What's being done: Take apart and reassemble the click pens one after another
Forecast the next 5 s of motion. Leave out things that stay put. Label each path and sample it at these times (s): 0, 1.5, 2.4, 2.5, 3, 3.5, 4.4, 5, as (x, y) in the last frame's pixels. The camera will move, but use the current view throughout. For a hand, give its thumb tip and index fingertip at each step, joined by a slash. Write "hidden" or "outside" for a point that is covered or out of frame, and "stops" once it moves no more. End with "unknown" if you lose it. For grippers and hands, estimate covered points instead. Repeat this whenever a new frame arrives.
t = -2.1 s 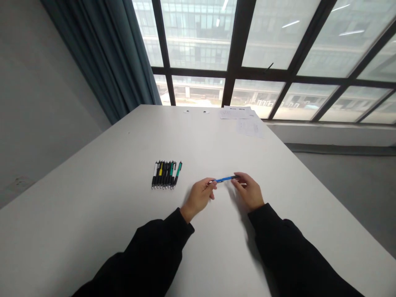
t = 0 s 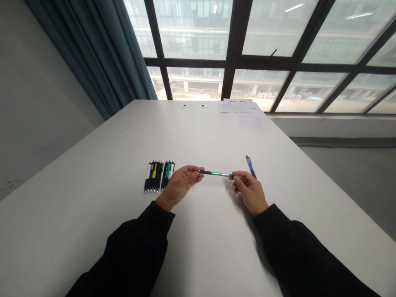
green click pen barrel with black grip: (216, 173) (219, 174) (218, 177) (219, 178) (209, 159) hidden hidden (209, 156)
silver pen tip cone: (199, 172) (201, 173) (200, 177) (200, 177) (187, 151) (172, 149) (216, 154) (227, 161)
left hand: (198, 173)/(199, 170) (200, 173)/(200, 178) (199, 173)/(198, 183) (198, 173)/(198, 185) (180, 145)/(191, 151) (152, 139)/(169, 137) (206, 164)/(214, 150) (209, 168)/(218, 163)
right hand: (234, 177)/(232, 175) (241, 175)/(238, 181) (240, 175)/(238, 186) (240, 175)/(237, 186) (242, 170)/(235, 179) (250, 152)/(247, 145) (225, 166)/(219, 155) (230, 161)/(225, 168)

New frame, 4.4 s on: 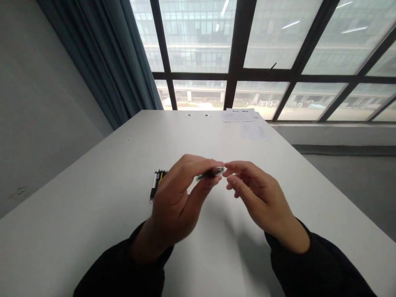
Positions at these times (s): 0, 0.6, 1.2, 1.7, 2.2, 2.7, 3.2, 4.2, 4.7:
green click pen barrel with black grip: (210, 173) (225, 176) (225, 177) (224, 177) (221, 180) (220, 181) (218, 184) (205, 223) (205, 232)
silver pen tip cone: (223, 169) (234, 175) (235, 176) (235, 175) (235, 177) (232, 178) (231, 180) hidden hidden
left hand: (216, 181)/(224, 168) (217, 182)/(226, 177) (221, 183)/(226, 176) (220, 184)/(225, 178) (223, 186)/(224, 179) (225, 186)/(218, 186) (226, 186)/(210, 192) (217, 193)/(219, 205) (226, 202)/(227, 217)
right hand: (232, 180)/(225, 169) (237, 175)/(232, 181) (237, 177)/(236, 176) (234, 178)/(234, 170) (235, 184)/(235, 175) (231, 183)/(228, 179) (234, 182)/(231, 179) (226, 200)/(223, 200) (225, 202)/(225, 203)

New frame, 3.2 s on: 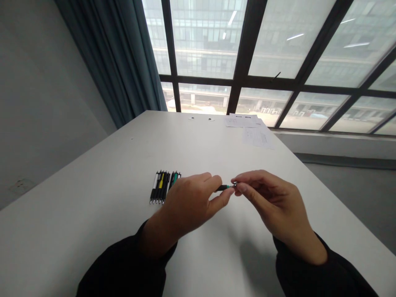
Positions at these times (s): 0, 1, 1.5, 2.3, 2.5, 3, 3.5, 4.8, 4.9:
green click pen barrel with black grip: (222, 188) (206, 228) (205, 236) (203, 229) (204, 229) (203, 230) (204, 229) (210, 222) (209, 223)
silver pen tip cone: (235, 185) hidden hidden (221, 210) stops
thin ink refill: hidden hidden hidden (215, 196) (216, 196) (216, 196) (217, 196) (238, 225) (240, 222)
left hand: (230, 191)/(214, 196) (219, 197)/(220, 209) (227, 207)/(227, 222) (217, 200)/(218, 208) (218, 201)/(218, 208) (218, 201)/(218, 209) (218, 201)/(219, 210) (217, 205)/(213, 196) (217, 207)/(213, 199)
right hand: (239, 187)/(236, 183) (227, 205)/(224, 204) (227, 207)/(227, 208) (226, 210)/(228, 211) (226, 208)/(228, 208) (230, 218)/(227, 210) (229, 217)/(227, 211) (236, 208)/(242, 214) (235, 207)/(240, 214)

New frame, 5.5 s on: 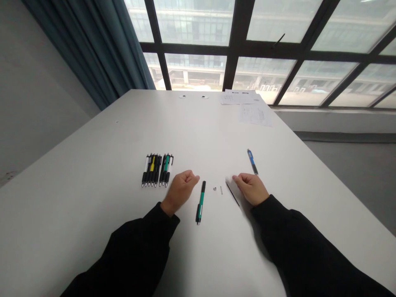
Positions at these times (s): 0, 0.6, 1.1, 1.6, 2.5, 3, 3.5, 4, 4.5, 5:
green click pen barrel with black grip: (201, 202) (201, 202) (201, 202) (201, 202) (201, 202) (201, 202) (200, 202) (195, 187) (194, 185) (197, 187)
thin ink refill: (233, 195) (233, 195) (233, 195) (233, 195) (233, 195) (233, 195) (233, 194) (232, 192) (236, 196) (221, 160)
left hand: (199, 178)/(190, 185) (199, 177)/(189, 185) (200, 179)/(190, 185) (201, 181)/(191, 185) (201, 181)/(190, 186) (205, 187)/(196, 191) (209, 191)/(198, 191) (202, 175)/(205, 177) (199, 172)/(205, 174) (199, 183)/(203, 180)
right hand: (233, 176)/(243, 188) (235, 175)/(246, 187) (234, 177)/(244, 188) (233, 177)/(243, 188) (233, 178)/(243, 188) (232, 178)/(242, 189) (228, 193)/(237, 194) (238, 198)/(238, 200) (241, 201)/(242, 204) (221, 160)/(225, 167)

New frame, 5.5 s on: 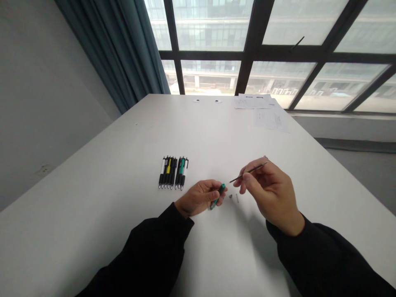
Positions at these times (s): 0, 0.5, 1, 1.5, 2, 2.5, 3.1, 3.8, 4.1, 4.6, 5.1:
green click pen barrel with black grip: (217, 196) (218, 198) (218, 198) (217, 199) (219, 196) (215, 193) (215, 197) (217, 211) stops
small pen spring: (238, 198) hidden hidden hidden hidden (237, 199) (236, 193) (234, 184) (230, 187) stops
thin ink refill: (247, 172) (228, 181) (228, 186) (228, 186) (224, 182) (221, 179) (226, 177) (223, 194) (224, 192) (226, 192) (228, 192)
left hand: (220, 195)/(223, 192) (220, 195)/(225, 196) (222, 195)/(227, 196) (221, 196)/(226, 196) (222, 197)/(224, 197) (217, 194)/(220, 190) (217, 192)/(225, 189) (214, 208)/(221, 208) (215, 206)/(222, 206) stops
right hand: (244, 174)/(245, 176) (228, 187)/(228, 184) (230, 187)/(232, 192) (232, 185)/(232, 191) (231, 190)/(232, 195) (236, 195)/(241, 196) (240, 191)/(242, 194) (231, 188)/(235, 189) (230, 195)/(233, 194) (238, 188)/(233, 189) (237, 189)/(234, 190)

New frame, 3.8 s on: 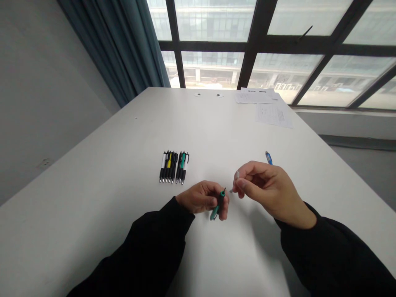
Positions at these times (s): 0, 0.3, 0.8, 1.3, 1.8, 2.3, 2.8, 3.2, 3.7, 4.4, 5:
green click pen barrel with black grip: (218, 205) (218, 204) (218, 204) (218, 205) (217, 205) (217, 203) (217, 204) (217, 205) (216, 191) (217, 199) (218, 196)
silver pen tip cone: (231, 191) (231, 191) (231, 191) hidden hidden hidden hidden hidden hidden (240, 172) (240, 177)
small pen spring: (236, 179) (232, 183) (232, 183) (233, 184) (233, 187) (231, 188) (232, 186) (227, 175) (223, 165) (234, 176) (237, 179)
thin ink refill: (225, 189) (226, 188) (228, 187) (231, 187) (233, 187) hidden hidden hidden (223, 164) (235, 175) (237, 179)
left hand: (215, 202)/(223, 203) (216, 201)/(224, 201) (218, 200)/(224, 199) (218, 200)/(225, 201) (220, 200)/(226, 203) (218, 198)/(224, 202) (219, 199)/(224, 202) (220, 200)/(226, 202) (219, 180)/(225, 179) (225, 190)/(229, 190) (228, 189)/(230, 191)
right hand: (234, 183)/(237, 184) (232, 190)/(236, 189) (240, 183)/(236, 184) (240, 184)/(236, 185) (236, 186)/(235, 188) (230, 196)/(225, 186) (232, 191)/(232, 191) (231, 193)/(232, 196) (236, 194)/(234, 196) (240, 176)/(237, 172) (240, 180)/(237, 178)

